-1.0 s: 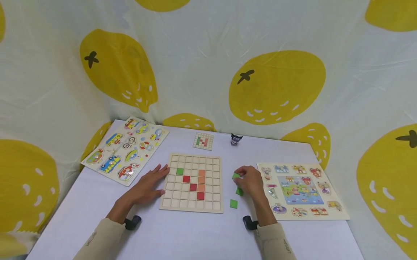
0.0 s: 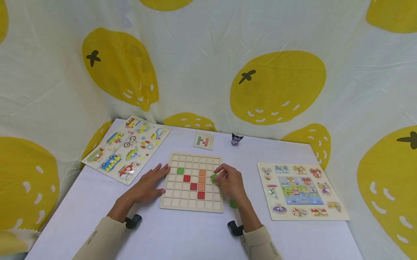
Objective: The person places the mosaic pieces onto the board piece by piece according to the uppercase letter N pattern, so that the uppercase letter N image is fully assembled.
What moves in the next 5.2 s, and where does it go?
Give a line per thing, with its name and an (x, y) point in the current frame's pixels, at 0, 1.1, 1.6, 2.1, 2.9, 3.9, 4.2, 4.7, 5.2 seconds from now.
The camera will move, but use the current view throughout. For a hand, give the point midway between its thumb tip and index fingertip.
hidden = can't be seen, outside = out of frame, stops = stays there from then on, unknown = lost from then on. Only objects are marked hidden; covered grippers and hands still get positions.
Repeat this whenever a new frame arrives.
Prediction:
green square mosaic tile: (214, 177) (184, 178) (179, 177) stops
green square mosaic tile: (233, 204) (233, 204) (233, 204) (233, 204) hidden (233, 203) (233, 204) (229, 203) (214, 200)
right hand: (219, 176) (189, 177) (184, 177) (185, 178) (209, 183) (237, 205) (237, 206) (234, 203) (220, 200)

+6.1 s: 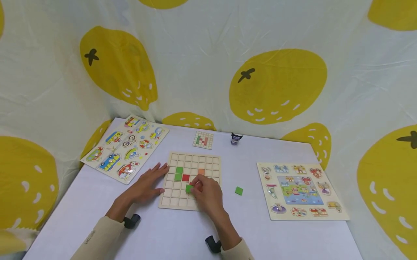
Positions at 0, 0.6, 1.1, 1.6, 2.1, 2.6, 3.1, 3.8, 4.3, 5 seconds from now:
green square mosaic tile: (189, 189) (178, 186) stops
green square mosaic tile: (239, 191) (239, 191) (239, 191) (239, 191) (239, 191) (239, 191) (239, 191) (238, 191) (236, 193) (218, 191)
right hand: (195, 189) (184, 184) (182, 183) (185, 183) (204, 180) (226, 183) (243, 187) (241, 192) (239, 194) (223, 191)

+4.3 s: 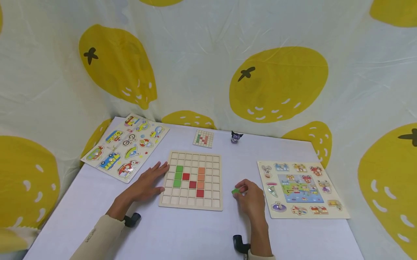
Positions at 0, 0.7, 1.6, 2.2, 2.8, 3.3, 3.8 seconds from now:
green square mosaic tile: (236, 191) (218, 190) (197, 193) (184, 192) (178, 191) stops
right hand: (240, 192) (223, 189) (202, 193) (191, 192) (185, 191) (182, 191) (197, 183)

